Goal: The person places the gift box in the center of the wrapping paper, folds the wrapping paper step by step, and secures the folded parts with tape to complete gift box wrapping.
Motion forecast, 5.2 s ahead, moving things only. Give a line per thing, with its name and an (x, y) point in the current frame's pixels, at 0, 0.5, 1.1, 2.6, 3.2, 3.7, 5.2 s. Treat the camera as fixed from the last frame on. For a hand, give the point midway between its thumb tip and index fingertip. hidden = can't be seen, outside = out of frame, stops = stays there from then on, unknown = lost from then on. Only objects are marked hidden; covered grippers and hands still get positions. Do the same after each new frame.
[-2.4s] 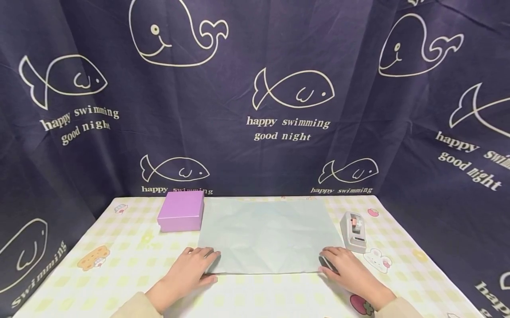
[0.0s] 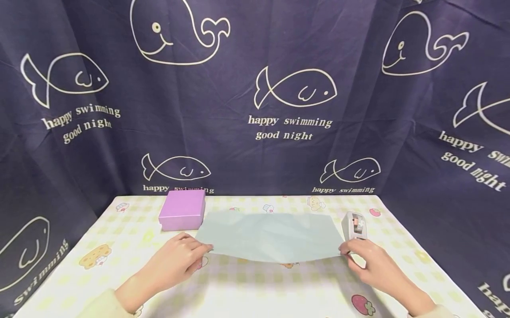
light blue wrapping paper: (272, 237) (272, 255) (272, 265) (277, 265) stops
left hand: (210, 254) (212, 280) (210, 309) (219, 297) (218, 269) (202, 237) (169, 222)
right hand: (350, 257) (353, 283) (355, 305) (339, 294) (314, 245) (271, 228) (212, 220)

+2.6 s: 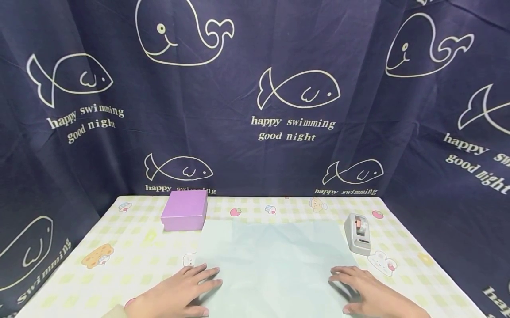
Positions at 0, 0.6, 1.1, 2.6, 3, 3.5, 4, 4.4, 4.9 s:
purple gift box: (185, 210) (185, 210) (185, 210) (185, 210) (186, 210) (186, 211) (183, 205) (187, 198) (208, 199)
left hand: (220, 298) (219, 270) (204, 237) (171, 222) (171, 221) (170, 220) (167, 215) (173, 208) (196, 209)
right hand: (341, 296) (316, 247) (273, 229) (214, 221) (207, 223) (206, 225) (204, 218) (210, 208) (230, 208)

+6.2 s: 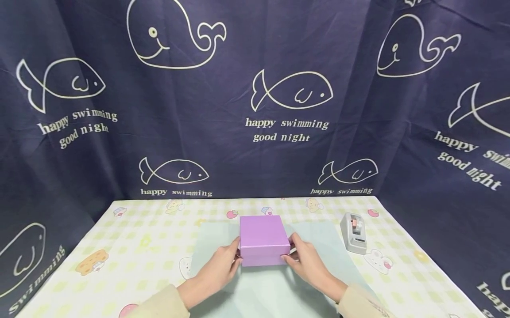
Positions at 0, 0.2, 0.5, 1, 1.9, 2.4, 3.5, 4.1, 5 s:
light blue wrapping paper: (273, 269) (273, 269) (273, 269) (273, 269) (273, 269) (273, 269) (251, 260) stops
purple gift box: (264, 240) (269, 247) (274, 251) (278, 256) (279, 257) (279, 257) (253, 246) stops
left hand: (246, 249) (251, 256) (255, 263) (257, 272) (254, 272) (250, 283) (225, 268) (228, 259) (226, 252)
right hand: (288, 253) (294, 261) (300, 267) (304, 275) (312, 273) (320, 275) (294, 263) (282, 257) (287, 248)

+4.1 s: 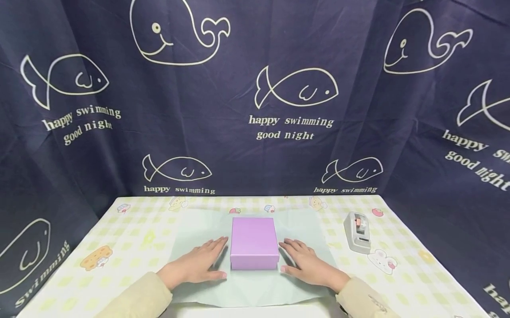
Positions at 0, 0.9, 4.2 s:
right hand: (285, 256) (290, 247) (283, 238)

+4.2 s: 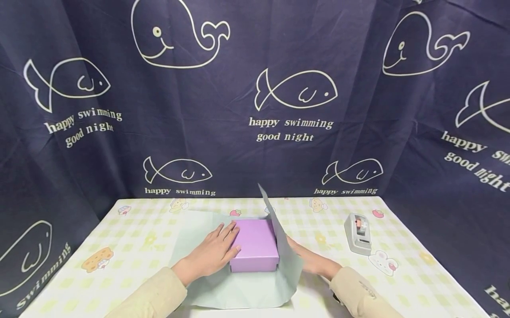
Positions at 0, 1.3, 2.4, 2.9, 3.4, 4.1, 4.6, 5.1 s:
right hand: (283, 239) (267, 231) (262, 237) (273, 233) (280, 251) (280, 277) (291, 289) (292, 291)

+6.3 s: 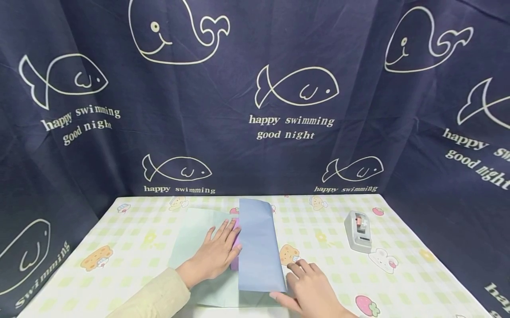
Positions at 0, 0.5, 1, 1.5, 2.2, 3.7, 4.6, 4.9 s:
right hand: (287, 290) (280, 245) (270, 238) (269, 223) (269, 213) (267, 235) stops

